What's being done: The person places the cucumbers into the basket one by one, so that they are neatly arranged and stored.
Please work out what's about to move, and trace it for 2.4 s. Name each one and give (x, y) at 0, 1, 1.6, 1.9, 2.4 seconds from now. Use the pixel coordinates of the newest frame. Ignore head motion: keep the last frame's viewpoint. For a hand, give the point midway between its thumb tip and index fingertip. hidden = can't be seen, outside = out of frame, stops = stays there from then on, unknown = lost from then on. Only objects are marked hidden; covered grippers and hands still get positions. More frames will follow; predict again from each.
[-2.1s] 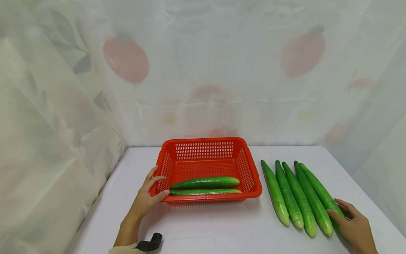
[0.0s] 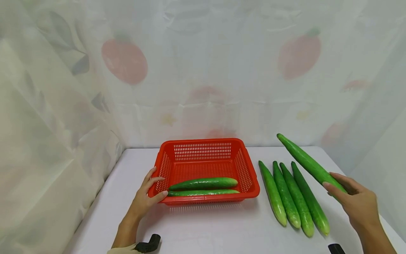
green cucumber: (310, 164) (291, 157) (272, 155) (262, 156) (243, 161)
right hand: (325, 179) (307, 171) (290, 167) (279, 166) (260, 167)

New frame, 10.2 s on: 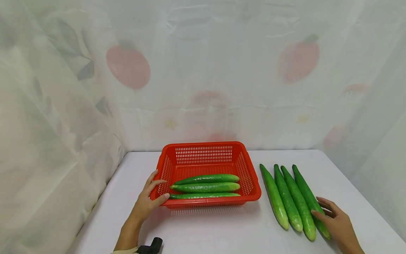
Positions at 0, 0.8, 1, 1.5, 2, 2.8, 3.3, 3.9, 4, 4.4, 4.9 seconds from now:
green cucumber: (310, 199) (312, 195) (314, 194) (317, 190) (315, 181) (293, 166) (276, 157) (256, 154) (253, 154) (241, 153) (226, 152)
right hand: (312, 204) (319, 204) (321, 204) (325, 202) (323, 194) (306, 176) (291, 166) (270, 158) (267, 158) (255, 155) (241, 153)

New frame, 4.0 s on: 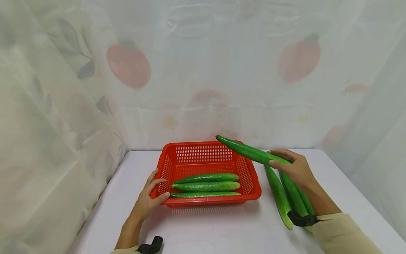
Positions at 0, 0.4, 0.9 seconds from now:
green cucumber: (253, 153) (241, 152) (226, 151)
right hand: (267, 157) (256, 154) (241, 152)

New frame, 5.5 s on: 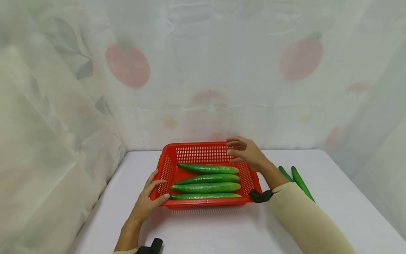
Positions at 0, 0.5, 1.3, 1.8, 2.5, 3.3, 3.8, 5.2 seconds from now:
green cucumber: (302, 185) (302, 185) (302, 185) (302, 185) (302, 185) (302, 185) (302, 185) (308, 199)

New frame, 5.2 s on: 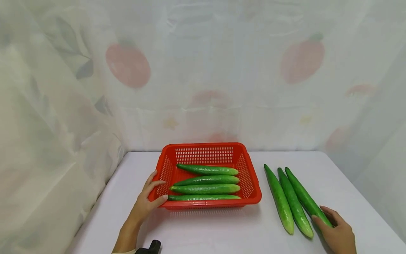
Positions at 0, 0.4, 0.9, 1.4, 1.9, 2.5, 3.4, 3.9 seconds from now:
green cucumber: (308, 201) (315, 199) (318, 195) (314, 190) (304, 165) (274, 147) (240, 140) (227, 143)
right hand: (316, 212) (325, 211) (329, 209) (328, 206) (322, 178) (293, 155) (258, 143) (244, 144)

